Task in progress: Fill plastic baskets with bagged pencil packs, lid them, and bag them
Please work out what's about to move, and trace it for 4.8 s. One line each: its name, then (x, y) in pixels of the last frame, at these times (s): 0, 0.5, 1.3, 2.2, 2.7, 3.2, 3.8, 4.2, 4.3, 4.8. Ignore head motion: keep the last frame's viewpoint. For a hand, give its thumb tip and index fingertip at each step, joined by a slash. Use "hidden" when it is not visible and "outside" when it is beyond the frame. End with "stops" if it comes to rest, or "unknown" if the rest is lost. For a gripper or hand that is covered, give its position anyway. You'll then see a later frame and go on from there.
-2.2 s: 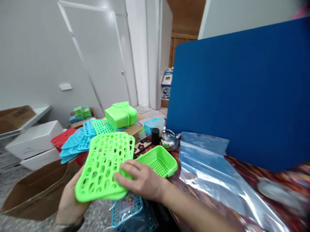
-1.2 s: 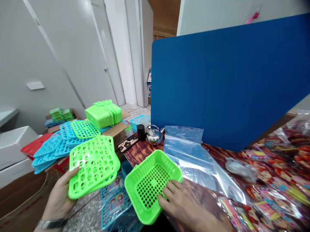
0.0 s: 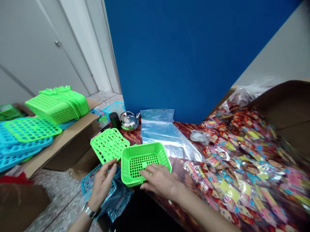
stack of green plastic baskets: (145, 166) (148, 168) (152, 167) (151, 166) (153, 165) (152, 167) (150, 166) stops
green plastic basket: (145, 163) (148, 165) (151, 163) (151, 163) (155, 162) (154, 165) (152, 165) (150, 166) stops
left hand: (117, 166)/(116, 160) (127, 170)/(128, 164) (134, 171)/(130, 164) (130, 172)/(128, 164) (128, 172)/(128, 166) (127, 170)/(129, 161) (127, 170)/(128, 160) (124, 168)/(123, 161) (127, 162)/(126, 162) (129, 166)/(126, 163)
right hand: (142, 184)/(143, 174) (173, 149)/(168, 149) (170, 155)/(169, 145) stops

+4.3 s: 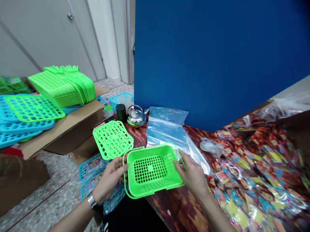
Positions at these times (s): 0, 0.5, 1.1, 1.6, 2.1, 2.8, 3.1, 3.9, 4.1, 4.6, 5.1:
stack of green plastic baskets: (154, 174) (154, 174) (149, 168) (152, 161) stops
green plastic basket: (154, 171) (154, 170) (149, 161) (149, 145) (159, 141) outside outside outside outside (234, 229) outside
left hand: (130, 165)/(129, 162) (131, 168)/(129, 162) (128, 157)/(125, 154) (129, 141)/(126, 142) unknown
right hand: (176, 159)/(177, 149) (178, 161)/(177, 150) (175, 157)/(174, 146) (174, 139)/(176, 129) (192, 140)/(194, 122) outside outside outside outside outside outside

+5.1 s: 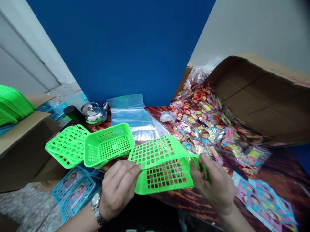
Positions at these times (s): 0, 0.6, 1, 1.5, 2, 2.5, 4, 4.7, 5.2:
stack of green plastic baskets: (109, 145) (109, 145) (109, 145) (109, 145) (109, 145) (109, 144) outside (34, 217) (73, 168)
green plastic basket: (162, 164) (161, 167) (158, 182) (160, 197) (166, 183) (165, 183) (130, 164) (130, 173) (128, 174)
left hand: (136, 171)/(142, 167) (133, 174)/(141, 170) (139, 166)/(142, 164) (144, 171)/(147, 169) (142, 168)/(145, 155) (104, 161)/(113, 155) outside (36, 230)/(38, 227) (81, 174)/(79, 169)
right hand: (192, 162)/(201, 156) (192, 161)/(201, 156) (175, 157)/(175, 142) (152, 166)/(152, 166) (161, 157)/(160, 158) (165, 157)/(162, 159) (142, 150)/(135, 151) (131, 153)/(129, 152) (129, 157)/(128, 155)

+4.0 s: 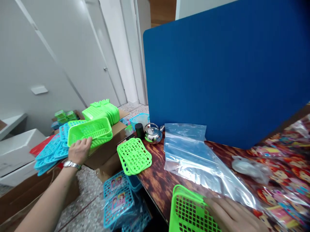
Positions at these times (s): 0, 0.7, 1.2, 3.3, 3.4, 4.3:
stack of green plastic baskets: (90, 133) (100, 200) (125, 172) hidden hidden hidden
green plastic basket: (195, 214) (193, 227) (191, 228) (180, 161) stops
left hand: (88, 142)/(90, 139) (98, 212)/(98, 210) (128, 182)/(128, 176) (183, 191)/(184, 185) unknown
right hand: (222, 209)/(204, 200) (199, 200)/(193, 196) (198, 205)/(194, 200) (309, 229)/(277, 204) outside/(294, 212) outside

